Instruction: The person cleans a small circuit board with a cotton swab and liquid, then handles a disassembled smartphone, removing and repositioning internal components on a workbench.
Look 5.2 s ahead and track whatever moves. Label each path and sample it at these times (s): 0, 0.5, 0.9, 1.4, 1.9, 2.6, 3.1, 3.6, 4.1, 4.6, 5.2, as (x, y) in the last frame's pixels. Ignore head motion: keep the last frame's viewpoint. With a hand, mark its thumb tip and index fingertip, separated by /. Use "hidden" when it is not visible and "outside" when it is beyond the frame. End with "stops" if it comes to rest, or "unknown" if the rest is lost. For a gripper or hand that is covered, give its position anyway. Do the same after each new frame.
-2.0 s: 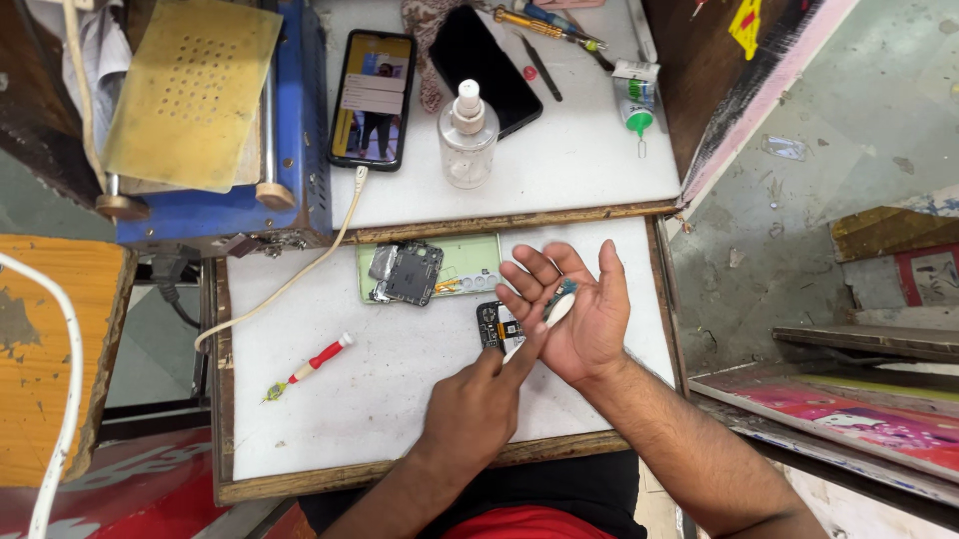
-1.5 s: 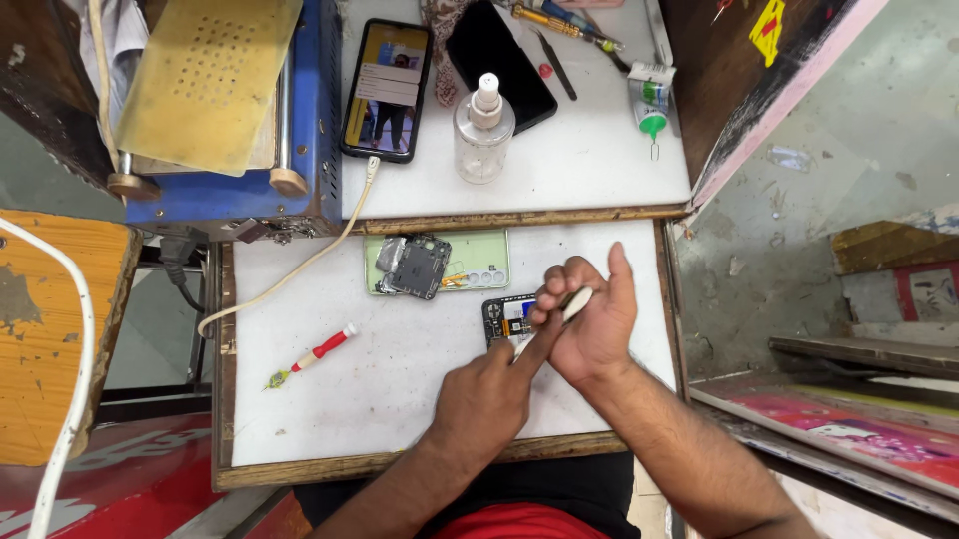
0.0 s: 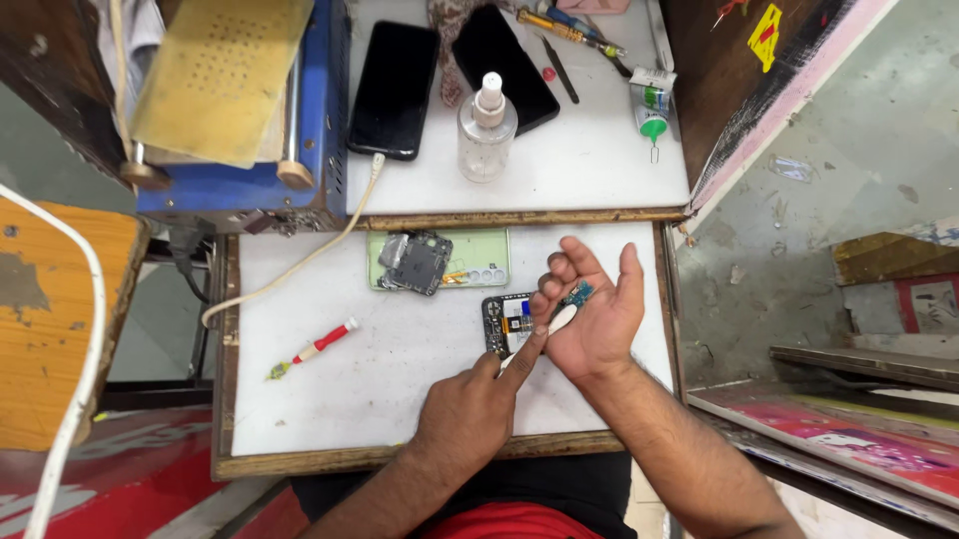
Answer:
white toothbrush: (539, 338) (546, 318) (543, 322) (537, 327) (534, 338) (540, 336) (549, 297) (558, 316) (536, 338) (550, 338) (539, 354)
small blue circuit board: (574, 299) (570, 297) (567, 295) (564, 293) (574, 297) (580, 293) (562, 303) (570, 318) (568, 325) (570, 331) (579, 316)
left hand: (502, 385)/(539, 326) (507, 372)/(540, 319) (505, 375)/(539, 322) (500, 374)/(537, 320) (499, 379)/(538, 325) (506, 378)/(537, 322) (554, 331)/(536, 294) (551, 342)/(536, 300) (510, 381)/(536, 327) (524, 387)/(542, 327) (505, 408)/(535, 345)
right hand: (634, 248)/(568, 247) (595, 251)/(539, 272) (592, 262)/(534, 276) (615, 241)/(551, 247) (625, 241)/(557, 241) (628, 238)/(574, 234) (576, 273)/(558, 214) (606, 261)/(570, 235) (605, 247)/(555, 254) (613, 248)/(565, 262) (630, 241)/(583, 256)

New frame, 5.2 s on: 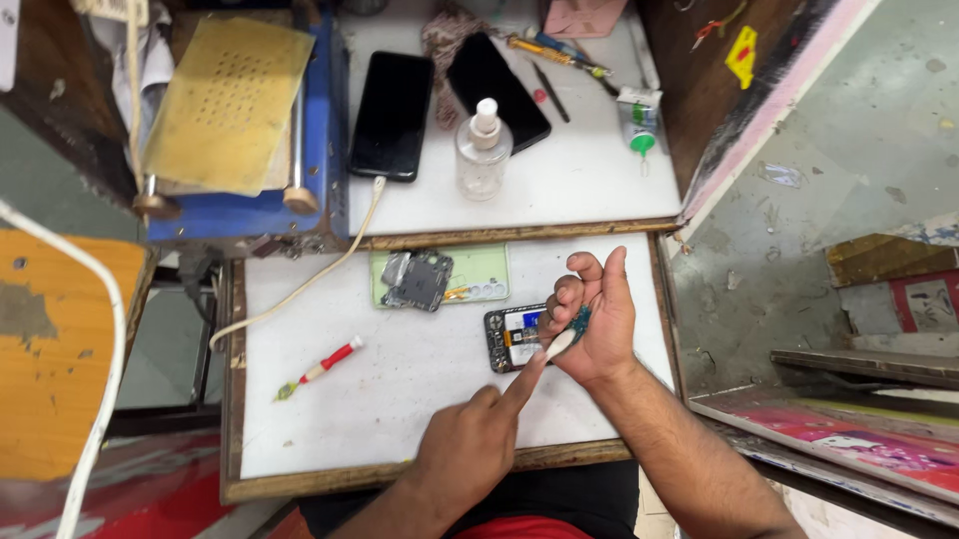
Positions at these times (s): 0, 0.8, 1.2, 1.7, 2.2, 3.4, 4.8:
white toothbrush: (539, 364) (543, 360) (553, 357) (554, 340) (499, 363) (558, 356) (554, 346)
small blue circuit board: (577, 326) (578, 321) (581, 317) (574, 333) (600, 325) (593, 318) (583, 310)
left hand: (507, 417)/(535, 354) (513, 417)/(538, 353) (520, 413)/(546, 351) (520, 392)/(548, 334) (492, 396)/(493, 345) (525, 397)/(558, 348) (524, 398)/(549, 342)
right hand: (624, 253)/(579, 268) (622, 257)/(576, 278) (626, 258)/(574, 278) (624, 260)/(570, 281) (690, 252)/(622, 230) (658, 258)/(587, 268) (646, 249)/(581, 255)

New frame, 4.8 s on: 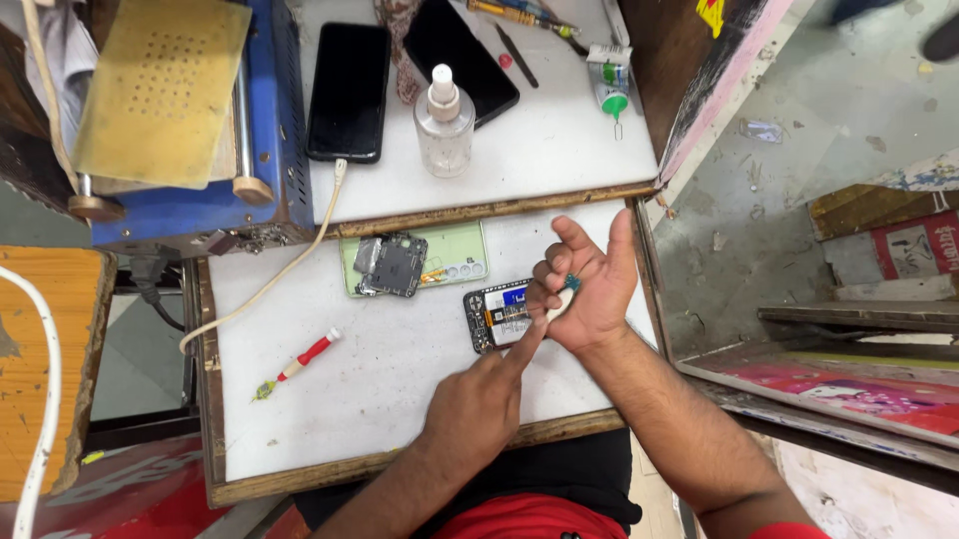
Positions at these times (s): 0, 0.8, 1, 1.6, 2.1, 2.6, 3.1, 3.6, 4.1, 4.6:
white toothbrush: (541, 325) (528, 318) (536, 309) (459, 312) (517, 310) (523, 316) (523, 318) (513, 329) (516, 321) (517, 329)
small blue circuit board: (569, 286) (556, 312) (554, 305) (540, 290) (531, 310) (535, 313) (542, 310) (546, 294) (530, 318) (545, 292)
left hand: (513, 380)/(536, 321) (545, 350)/(524, 318) (545, 332)/(528, 299) (475, 339)/(468, 302) (523, 333)/(509, 294) (494, 367)/(522, 314) (493, 366)/(519, 313) (484, 374)/(513, 321) (488, 368)/(511, 314) (493, 375)/(514, 318)
right hand: (632, 218)/(563, 228) (638, 229)/(549, 191) (632, 235)/(548, 199) (605, 228)/(531, 206) (595, 233)/(520, 206) (594, 236)/(518, 225) (602, 235)/(530, 242) (598, 235)/(522, 246) (589, 236)/(512, 228) (610, 226)/(530, 201)

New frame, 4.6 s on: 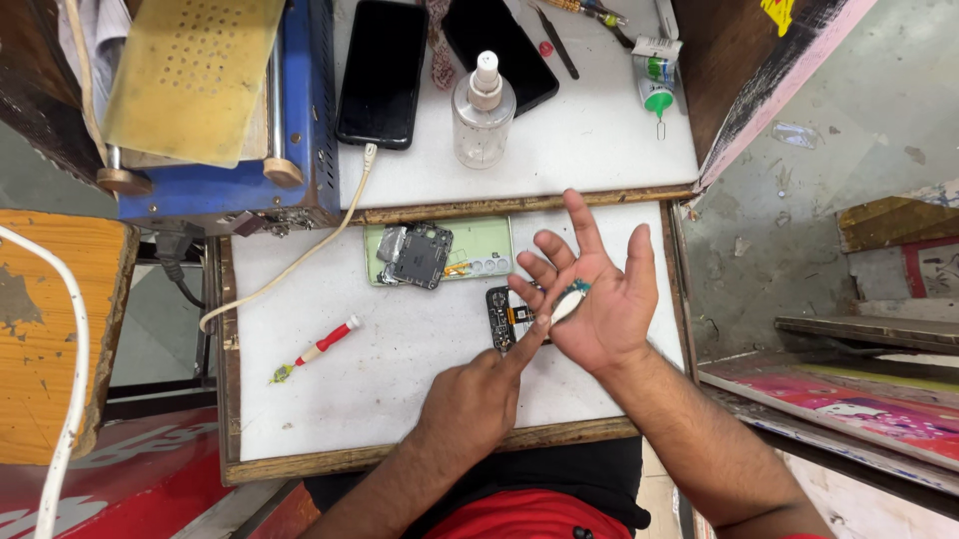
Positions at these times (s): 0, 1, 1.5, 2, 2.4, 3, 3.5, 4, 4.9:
white toothbrush: (544, 326) (540, 318) (545, 326) (546, 290) (554, 290) (434, 268) (443, 277) (440, 282) (440, 268)
small blue circuit board: (575, 290) (558, 317) (579, 293) (562, 301) (557, 299) (509, 309) (517, 299) stops
left hand: (516, 372)/(542, 316) (515, 367)/(539, 310) (514, 376)/(539, 315) (554, 326)/(536, 295) (546, 325)/(536, 278) (482, 312)/(476, 304) (492, 318)/(489, 297) (492, 319)/(488, 300) (486, 308)/(486, 308)
right hand: (649, 227)/(566, 196) (638, 233)/(554, 199) (651, 232)/(567, 199) (603, 243)/(550, 221) (578, 244)/(535, 223) (525, 327)/(518, 298) (539, 308)/(535, 284) (538, 311)/(536, 288) (550, 305)/(529, 285)

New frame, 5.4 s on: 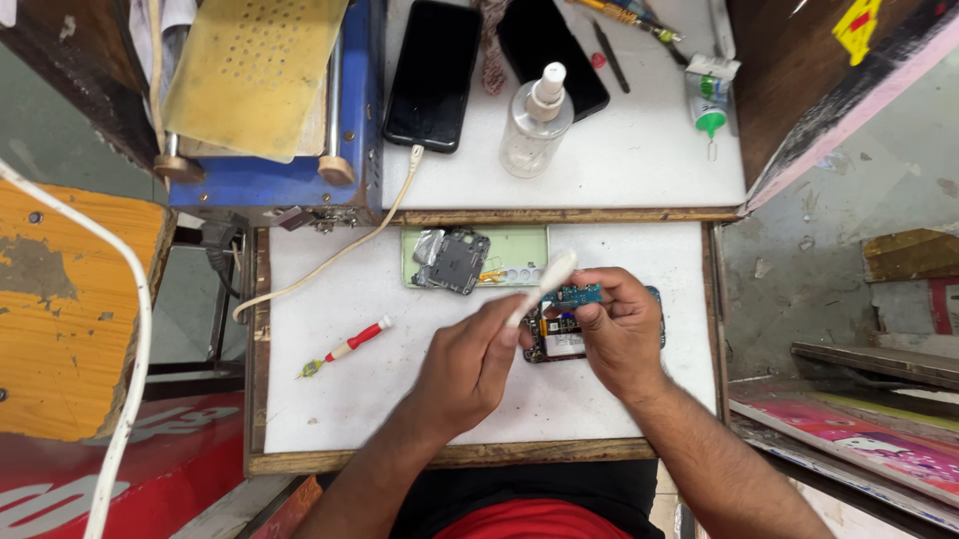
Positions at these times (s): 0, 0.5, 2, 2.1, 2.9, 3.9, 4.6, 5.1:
white toothbrush: (523, 308) (528, 335) (505, 331) (510, 332) (533, 331) (481, 344) (527, 358) (521, 353)
small blue circuit board: (574, 296) (542, 318) (579, 298) (577, 302) (537, 318) (594, 309) (586, 314) (578, 309)
left hand: (508, 327)/(523, 296) (505, 353)/(508, 334) (494, 349)/(492, 334) (500, 353)/(497, 338) (517, 356)/(507, 343) (477, 365)/(479, 332) (503, 383)/(517, 341) (502, 377)/(513, 337)
right hand: (586, 307)/(575, 282) (571, 328)/(563, 298) (588, 311)/(578, 281) (578, 315)/(567, 285) (562, 327)/(549, 297) (616, 316)/(598, 288) (598, 330)/(577, 298) (582, 326)/(564, 298)

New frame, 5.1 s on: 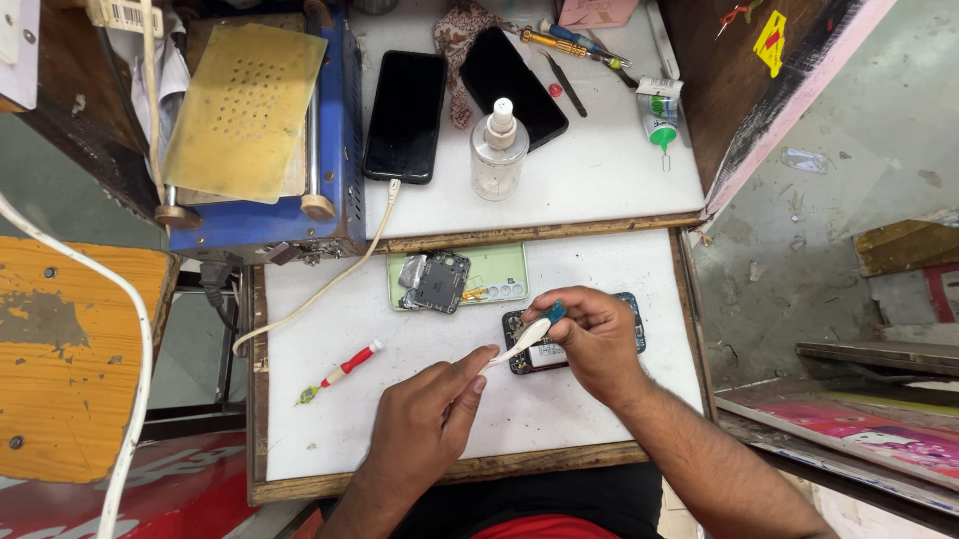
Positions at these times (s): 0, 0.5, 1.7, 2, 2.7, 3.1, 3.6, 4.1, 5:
white toothbrush: (501, 358) (507, 351) (385, 313) (349, 320) (545, 248) (615, 159) stops
small blue circuit board: (551, 314) (552, 309) (549, 285) (545, 290) (603, 272) (569, 274) (525, 298) (522, 294) (477, 277)
left hand: (484, 381)/(492, 344) (490, 377)/(498, 340) (372, 339)/(361, 312) (340, 337)/(330, 319) (517, 288)/(544, 233) (555, 302)/(548, 247) (513, 318)/(508, 288) (507, 316)/(502, 290) (438, 310)/(422, 269)
right hand: (555, 329)/(540, 306) (550, 326)/(532, 303) (566, 276)/(544, 266) (559, 277)/(536, 268) (628, 259)/(612, 242) (591, 269)/(581, 251) (553, 298)/(542, 275) (555, 301)/(548, 270) (597, 268)/(589, 249)

